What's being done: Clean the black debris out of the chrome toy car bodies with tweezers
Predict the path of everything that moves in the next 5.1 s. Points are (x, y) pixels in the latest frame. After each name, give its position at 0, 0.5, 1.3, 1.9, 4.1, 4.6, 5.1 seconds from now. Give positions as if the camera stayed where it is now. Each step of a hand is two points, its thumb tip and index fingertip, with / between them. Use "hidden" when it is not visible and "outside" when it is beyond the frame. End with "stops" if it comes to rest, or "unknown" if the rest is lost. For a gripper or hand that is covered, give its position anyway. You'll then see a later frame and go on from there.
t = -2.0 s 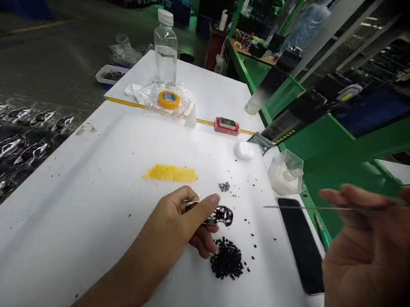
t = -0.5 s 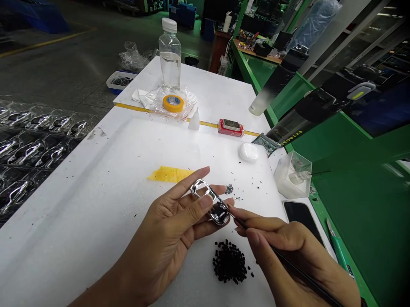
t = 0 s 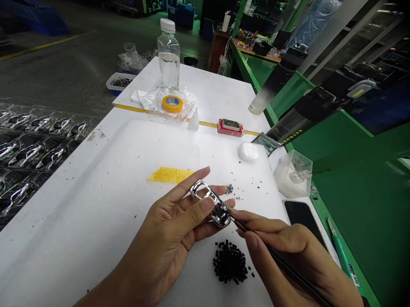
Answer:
black tweezers: (282, 263) (283, 262) (287, 266) (280, 270) hidden hidden outside
left hand: (215, 192)/(206, 169) (214, 194)/(207, 171) (215, 193)/(210, 171) (225, 196)/(217, 187) unknown
right hand: (245, 239)/(257, 250) (246, 240)/(258, 255) (250, 243)/(261, 256) (233, 243)/(241, 218) unknown

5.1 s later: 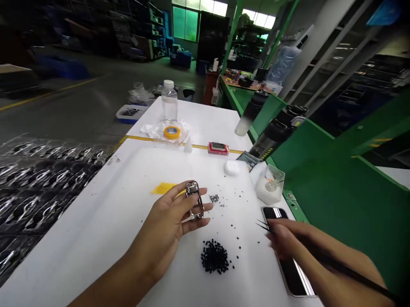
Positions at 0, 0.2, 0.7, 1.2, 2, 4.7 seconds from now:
chrome toy car body: (195, 200) (190, 203) (190, 206) (197, 205) (201, 206) hidden
black tweezers: (327, 260) (255, 210) (251, 218) (257, 218) (256, 225) (193, 187)
left hand: (199, 193)/(197, 185) (195, 192)/(191, 184) (195, 197)/(198, 198) (209, 213)/(213, 205) (209, 216)/(215, 213) (230, 278)/(248, 262)
right hand: (271, 232)/(269, 228) (228, 203)/(229, 206) (224, 202)/(228, 216) (231, 208)/(234, 222) (232, 217)/(239, 229) (170, 185)/(180, 194)

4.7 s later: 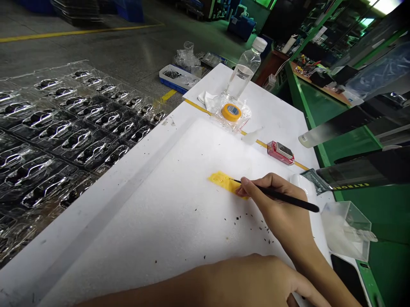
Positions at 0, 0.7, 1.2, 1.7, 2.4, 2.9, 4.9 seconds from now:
chrome toy car body: hidden (295, 289) (284, 252) (285, 254) (285, 255) (284, 255) (292, 253)
black tweezers: (277, 195) (384, 224) outside outside outside outside hidden
thin metal rod: (385, 239) (385, 239) (385, 239) (385, 239) (385, 239) (385, 239) outside
left hand: outside (319, 280)/(312, 265) (299, 230)/(301, 262) (296, 228)/(307, 268) (295, 230)/(304, 264) (295, 232)/(302, 267) (294, 235)/(287, 222)
right hand: (240, 178)/(246, 192) (321, 200)/(324, 206) (314, 273)/(330, 299) (310, 269)/(325, 293) (310, 270)/(323, 286) (309, 267)/(324, 291) (404, 301)/outside

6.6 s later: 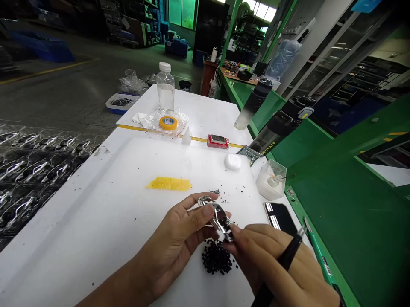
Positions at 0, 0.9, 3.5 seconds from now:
chrome toy car body: (217, 217) (198, 200) (216, 214)
black tweezers: (282, 264) (264, 263) (293, 269)
left hand: (216, 199)/(217, 196) (214, 201)/(218, 204) (230, 238)/(236, 231)
right hand: (238, 250)/(230, 228) (231, 248)/(233, 251) (266, 248)/(277, 263)

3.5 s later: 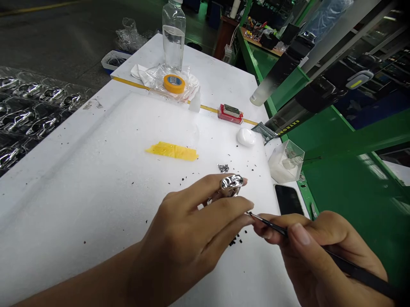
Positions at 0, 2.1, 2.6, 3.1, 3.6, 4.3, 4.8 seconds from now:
chrome toy car body: (229, 186) (233, 252) (240, 226) (247, 223) (229, 199) (212, 170) (211, 170)
black tweezers: (327, 256) (277, 148) (202, 144) (200, 144) (291, 173) (282, 214) (275, 219)
left hand: (246, 214)/(256, 206) (279, 263)/(266, 291) (259, 235)/(279, 246) (256, 239)/(275, 226) (234, 191)/(234, 179) (214, 158)/(209, 147) (216, 161)/(212, 147)
right hand: (295, 230)/(297, 245) (230, 146)/(239, 151) (174, 138)/(187, 152) (169, 139)/(184, 151) (282, 171)/(295, 186) (246, 194)/(256, 206) (238, 193)/(245, 205)

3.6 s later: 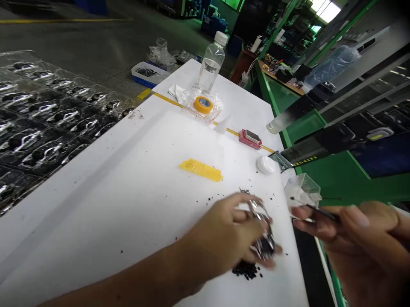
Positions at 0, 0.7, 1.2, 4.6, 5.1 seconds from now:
chrome toy car body: (261, 229) (246, 196) (245, 196) (250, 207) (253, 213)
black tweezers: (333, 218) (325, 258) (317, 262) (352, 224) outside
thin metal rod: (325, 199) (325, 199) (325, 199) (341, 198) (342, 231)
left hand: (270, 223)/(265, 209) (252, 186)/(240, 172) (253, 190)/(245, 173) (259, 197)/(239, 212) (263, 192)/(238, 217)
right hand: (324, 214)/(337, 232) (283, 228)/(294, 243) (275, 226)/(280, 239) (339, 194)/(348, 189) (387, 249)/(404, 220)

